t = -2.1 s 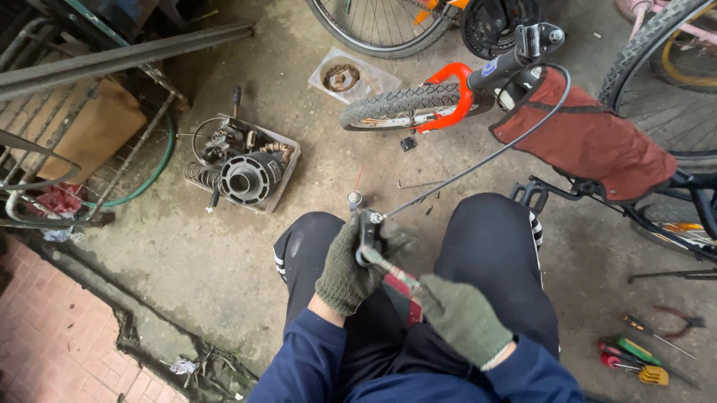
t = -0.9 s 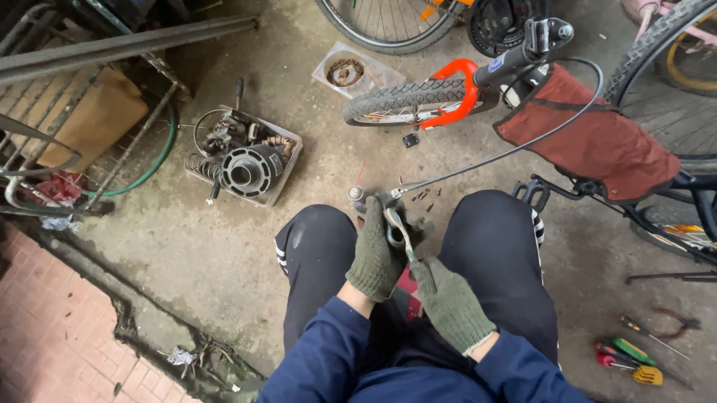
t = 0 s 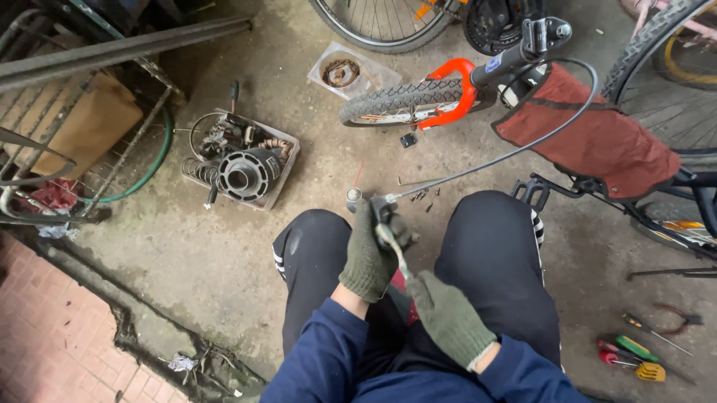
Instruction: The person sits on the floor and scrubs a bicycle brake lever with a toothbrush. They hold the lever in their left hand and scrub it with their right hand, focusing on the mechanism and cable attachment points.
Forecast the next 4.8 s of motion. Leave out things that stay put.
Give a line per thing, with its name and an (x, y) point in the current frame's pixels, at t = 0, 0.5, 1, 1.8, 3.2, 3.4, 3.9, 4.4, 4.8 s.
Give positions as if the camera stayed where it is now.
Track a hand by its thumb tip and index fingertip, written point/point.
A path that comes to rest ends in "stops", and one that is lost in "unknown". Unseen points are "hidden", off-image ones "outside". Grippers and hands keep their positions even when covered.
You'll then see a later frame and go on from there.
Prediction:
black bicycle brake lever with cable: (379, 206) (364, 208) (389, 204) (396, 204) (387, 204) (401, 216) (421, 229) stops
white and green toothbrush: (403, 265) (397, 269) (414, 244) (413, 247) (439, 242) (446, 240) (422, 252) (413, 259) (410, 259)
left hand: (359, 198)/(391, 206) (343, 199)/(378, 207) (379, 222)/(395, 214) (359, 208)/(399, 196) (395, 219)/(399, 215) (418, 238)/(409, 217) (435, 252)/(434, 223) (439, 251)/(431, 231) (435, 247)/(431, 234)
right hand: (412, 288)/(412, 290) (408, 289)/(407, 289) (423, 267)/(422, 267) (421, 271)/(428, 268) (450, 276)/(442, 274) (460, 270)/(451, 273) (423, 304)/(417, 289) (430, 287)/(413, 300) (422, 285)/(408, 302)

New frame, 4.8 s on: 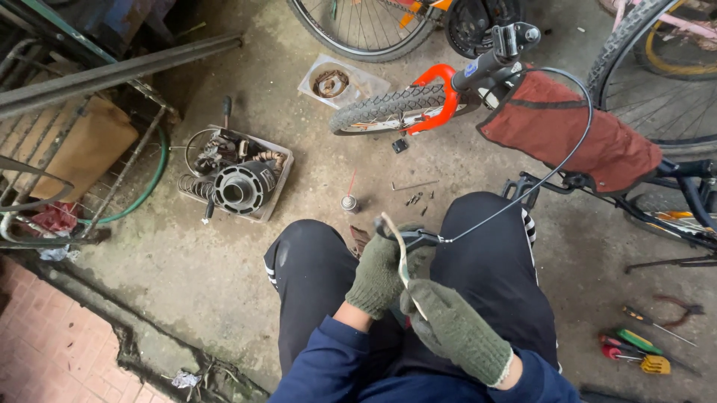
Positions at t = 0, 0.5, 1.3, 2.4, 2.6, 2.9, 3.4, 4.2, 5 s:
black bicycle brake lever with cable: (411, 236) (413, 237) (403, 229) (381, 226) (375, 225) (370, 220) (368, 218) (366, 216) (376, 218)
white and green toothbrush: (403, 266) (406, 264) (469, 225) (434, 247) (435, 246) (439, 244) (431, 247) (427, 249) (421, 251)
left hand: (427, 253)/(423, 241) (429, 236)/(422, 248) (414, 248)/(410, 225) (393, 240)/(383, 217) (389, 239)/(381, 217) (378, 235)/(377, 214) (372, 228)/(378, 217) (367, 225)/(378, 219) (372, 221)/(386, 234)
right hand: (416, 291)/(404, 309) (413, 294)/(402, 301) (475, 261)/(465, 263) (447, 274)/(446, 273) (448, 273)/(447, 271) (448, 274)/(451, 268) (440, 277)/(445, 270) (436, 275)/(438, 270) (431, 273)/(435, 264)

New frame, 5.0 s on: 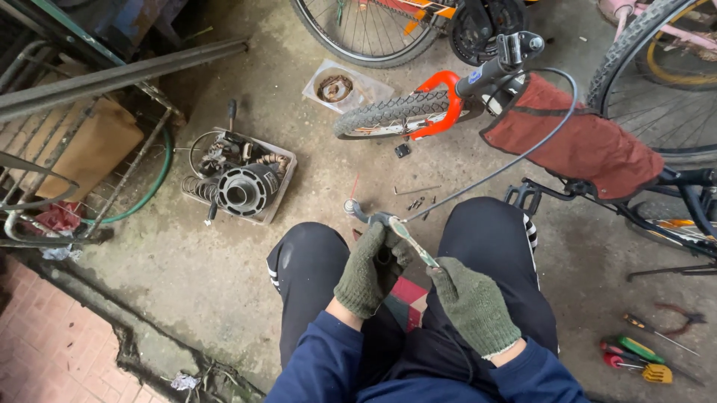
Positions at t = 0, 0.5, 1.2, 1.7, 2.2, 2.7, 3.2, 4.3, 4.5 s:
black bicycle brake lever with cable: (379, 219) (374, 225) (391, 226) (384, 222) (362, 217) (384, 223) (364, 215) (381, 222) (378, 221)
white and green toothbrush: (422, 253) (425, 251) (421, 257) (418, 257) (409, 262) (414, 257) (405, 264) (410, 258) (410, 259)
left hand: (375, 223)/(389, 236) (366, 219)/(379, 223) (390, 230)/(402, 236) (377, 225)/(392, 234) (350, 214)/(373, 223) (378, 222)/(396, 230) (359, 219)/(379, 226) (370, 222)/(387, 228) (366, 220)/(383, 229)
right hand: (433, 275)/(437, 266) (434, 292)/(424, 279) (430, 279)/(419, 292) (428, 279)/(416, 294) (422, 299)/(411, 290) (424, 280)/(417, 293) (420, 302)/(411, 295) (422, 298)/(415, 289) (422, 297)/(414, 289)

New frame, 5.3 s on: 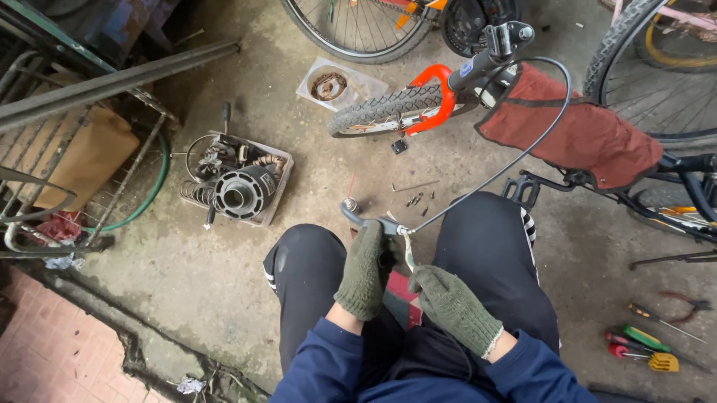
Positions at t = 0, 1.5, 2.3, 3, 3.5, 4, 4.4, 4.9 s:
left hand: (371, 226)/(386, 227) (370, 225)/(393, 219) (375, 226)/(403, 221) (362, 223)/(395, 220) (363, 222)/(397, 218) (358, 222)/(392, 217) (359, 221)/(388, 220) (363, 222)/(396, 218)

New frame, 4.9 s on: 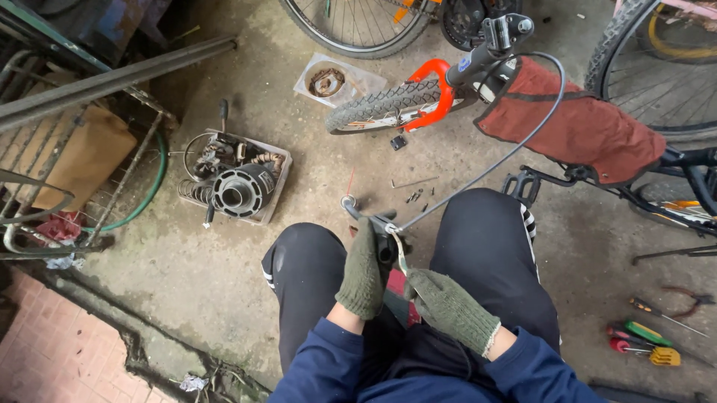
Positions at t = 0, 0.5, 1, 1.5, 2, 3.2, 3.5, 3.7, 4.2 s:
right hand: (418, 304)/(408, 294) (417, 301)/(409, 292) (417, 303)/(408, 295) (417, 303)/(406, 296) (417, 301)/(407, 294) (418, 302)/(406, 293) (415, 302)/(401, 289) (416, 301)/(403, 291) (412, 287)/(403, 298)

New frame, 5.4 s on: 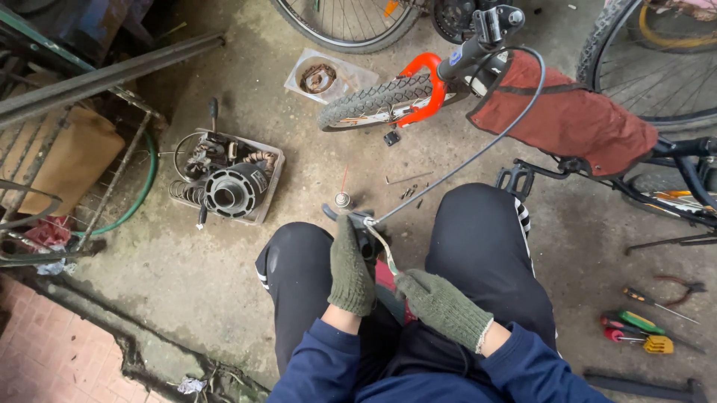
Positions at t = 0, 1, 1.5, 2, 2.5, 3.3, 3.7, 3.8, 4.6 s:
left hand: (342, 218)/(375, 214) (339, 216)/(374, 212) (351, 217)/(387, 214) (333, 212)/(365, 210) (334, 216)/(360, 208) (335, 217)/(364, 213) (336, 220)/(361, 216) (348, 218)/(379, 219) (335, 217)/(368, 215)
right hand: (402, 284)/(398, 297) (402, 284)/(400, 298) (410, 299)/(396, 282) (405, 297)/(397, 295) (401, 296)/(396, 293) (408, 303)/(396, 299) (404, 301)/(394, 295) stops

